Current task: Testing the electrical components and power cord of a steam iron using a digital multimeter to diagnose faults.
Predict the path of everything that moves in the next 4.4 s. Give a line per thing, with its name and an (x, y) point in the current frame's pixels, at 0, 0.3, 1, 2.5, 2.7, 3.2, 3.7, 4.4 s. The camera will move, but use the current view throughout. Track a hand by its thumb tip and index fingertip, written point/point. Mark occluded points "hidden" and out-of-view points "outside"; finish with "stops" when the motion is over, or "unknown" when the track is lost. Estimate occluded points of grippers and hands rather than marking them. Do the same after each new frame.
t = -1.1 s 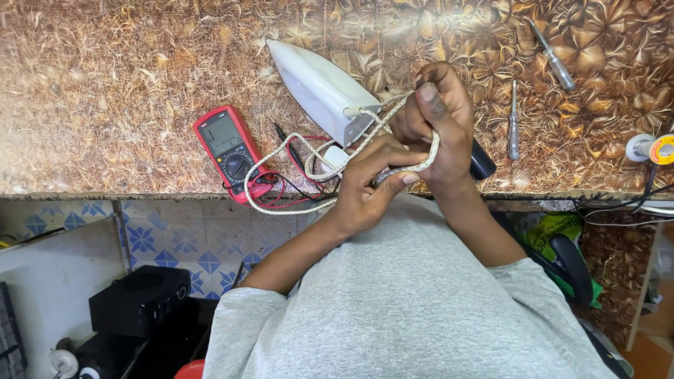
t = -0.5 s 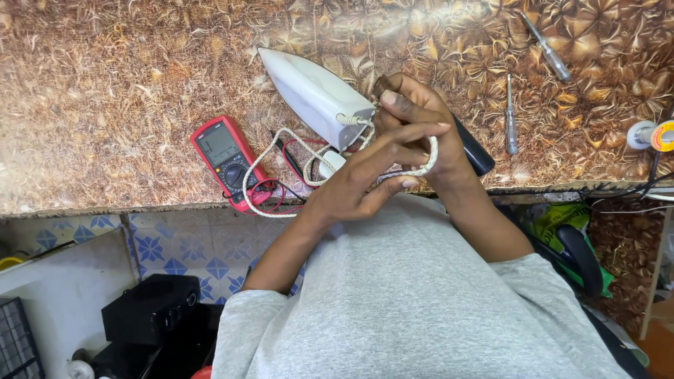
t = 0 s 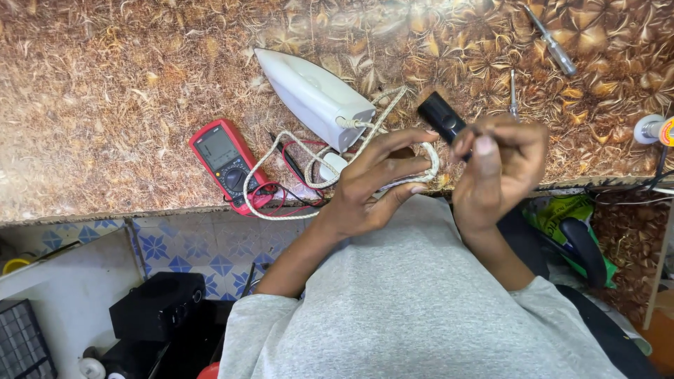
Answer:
small thin metal blade: (471, 130) (453, 185) (450, 181) (446, 178) (444, 179) (441, 175) (436, 174) (448, 177)
left hand: (424, 188)/(434, 166) (427, 188)/(437, 165) (426, 180)/(440, 163) (428, 183)/(447, 159) (427, 184)/(446, 158) (429, 184)/(442, 156) (424, 187)/(435, 154) (425, 189)/(434, 151)
right hand: (481, 139)/(490, 131) (462, 187)/(468, 182) (456, 187)/(461, 182) (448, 177)/(452, 174) (450, 180)/(452, 176) (444, 178)/(448, 173) (440, 179)/(447, 173) (453, 183)/(459, 178)

